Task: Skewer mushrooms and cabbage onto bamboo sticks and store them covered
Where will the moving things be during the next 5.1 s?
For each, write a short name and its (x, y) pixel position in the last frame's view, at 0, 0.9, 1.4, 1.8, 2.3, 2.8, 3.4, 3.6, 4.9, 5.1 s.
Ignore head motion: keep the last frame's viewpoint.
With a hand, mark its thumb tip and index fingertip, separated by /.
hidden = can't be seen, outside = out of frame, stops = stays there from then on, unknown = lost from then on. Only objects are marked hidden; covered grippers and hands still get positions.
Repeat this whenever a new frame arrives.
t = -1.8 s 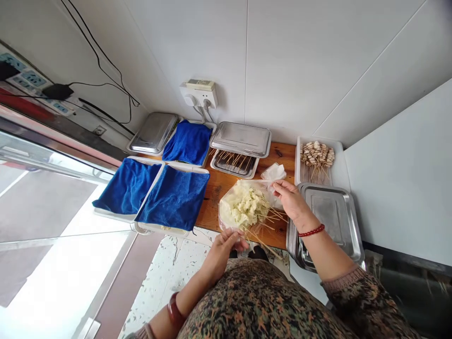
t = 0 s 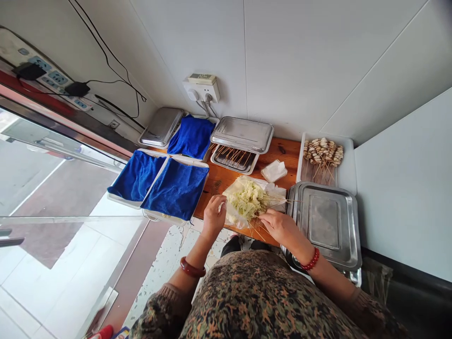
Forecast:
left hand: (224, 203)/(230, 203) (235, 209)/(229, 200) (220, 204)/(223, 208) (226, 208)/(227, 213) (226, 215)/(227, 214) (221, 217)/(222, 217) (223, 227)/(223, 219) (227, 230)/(226, 220) (236, 231)/(235, 211) (238, 227)/(242, 209)
right hand: (264, 219)/(258, 222) (264, 223)/(259, 228) (265, 224)/(261, 227) (271, 227)/(266, 230) (264, 229)/(259, 230) (276, 222)/(270, 222) (265, 224)/(259, 228) (263, 222)/(258, 226) (269, 190)/(267, 177) (255, 191)/(254, 197)

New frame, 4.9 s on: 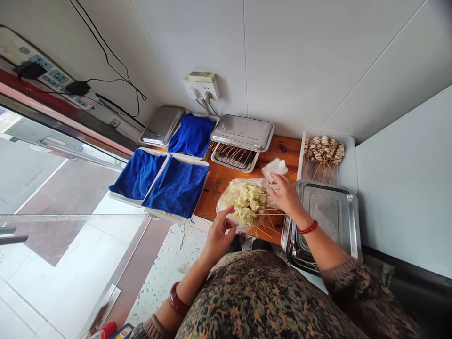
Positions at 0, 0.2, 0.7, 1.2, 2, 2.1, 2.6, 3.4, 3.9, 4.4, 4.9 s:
plastic bag of cabbage skewers: (245, 202) (242, 202) (241, 200) (241, 202) (231, 199) (232, 200) (229, 196) (233, 195) (234, 200) (237, 204) (243, 203)
left hand: (236, 228)/(234, 208) (238, 224)/(241, 207) (257, 225)/(257, 202) (210, 204)/(205, 198) (213, 205)/(218, 197) (215, 207)/(217, 200) (241, 220)/(243, 205) (220, 176)/(225, 176) (227, 184)/(234, 177) (237, 199)/(239, 204) (238, 198)/(240, 201)
right hand: (269, 188)/(267, 175) (255, 189)/(254, 195) (246, 221)/(245, 217) (248, 200)/(250, 208) (238, 212)/(242, 219) (241, 215)/(243, 218) (241, 216)/(245, 219) (240, 188)/(236, 190) (238, 187)/(236, 189) (245, 204)/(238, 191) (237, 201)/(236, 201)

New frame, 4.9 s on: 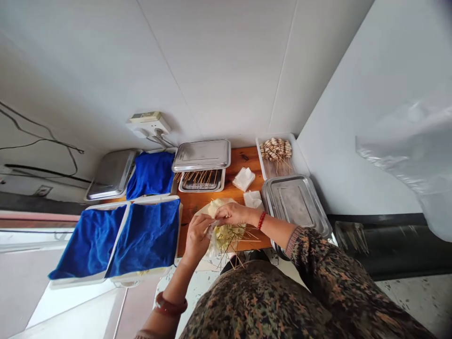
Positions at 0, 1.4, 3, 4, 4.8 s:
left hand: (214, 223)/(218, 225) (218, 222)/(215, 230) (234, 218)/(236, 213) (230, 235)/(222, 215) (232, 218)/(234, 214)

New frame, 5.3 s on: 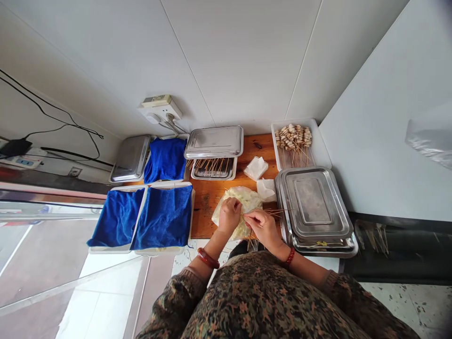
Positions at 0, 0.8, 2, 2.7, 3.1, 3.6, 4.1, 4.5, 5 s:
left hand: (238, 205)/(241, 209) (246, 205)/(249, 205) (244, 201)/(243, 205) (241, 208)/(242, 210) (243, 204)/(241, 213) (245, 201)/(243, 204) (251, 204)/(244, 200) (251, 205)/(244, 198) (252, 211)/(252, 204)
right hand: (247, 216)/(246, 222) (256, 193)/(254, 199) (245, 203)/(246, 208) (255, 202)/(255, 208) (249, 220)/(248, 224) (250, 221)/(251, 225) (249, 215)/(250, 222) (255, 208)/(258, 211) (248, 202)/(247, 202)

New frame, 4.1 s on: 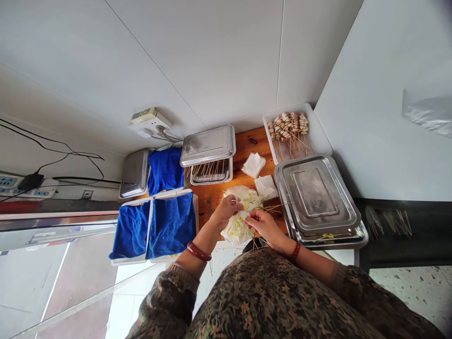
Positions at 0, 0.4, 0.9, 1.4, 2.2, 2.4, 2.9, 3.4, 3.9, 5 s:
plastic bag of cabbage skewers: (242, 214) (238, 214) (233, 213) (234, 213) (232, 212) (231, 211) (233, 212) (234, 213) (235, 213) (233, 218)
left hand: (246, 206)/(240, 203) (246, 207)/(240, 200) (249, 213)/(249, 205) (244, 210)/(247, 210) (246, 214)/(247, 215) (243, 214)/(245, 209) (239, 210)/(244, 215) (238, 209)/(239, 207) (238, 209)/(240, 204) (237, 210)/(240, 204)
right hand: (245, 218)/(248, 224) (251, 209)/(254, 212) (243, 205)/(242, 205) (242, 209)/(243, 210) (236, 209)/(247, 218) (237, 213)/(244, 220) (241, 208)/(243, 211) (243, 206)/(240, 207) (244, 207)/(243, 210) (245, 210)/(245, 216)

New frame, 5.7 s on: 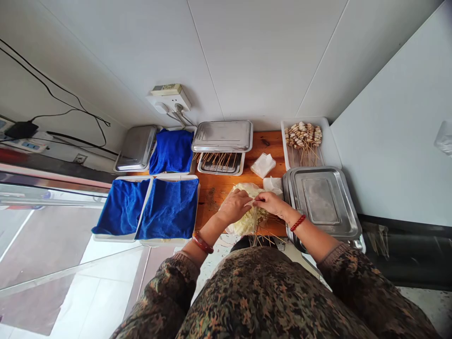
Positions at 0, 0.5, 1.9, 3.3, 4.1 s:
plastic bag of cabbage skewers: (244, 209) (244, 209) (240, 196) (306, 130) (304, 132)
left hand: (252, 205)/(254, 205) (248, 202)/(249, 202) (227, 187)/(243, 185) (294, 116)/(290, 117) (310, 152)/(308, 129)
right hand: (252, 203)/(255, 208) (251, 204)/(251, 207) (262, 179)/(263, 185) (333, 129)/(326, 133) (328, 139)/(326, 141)

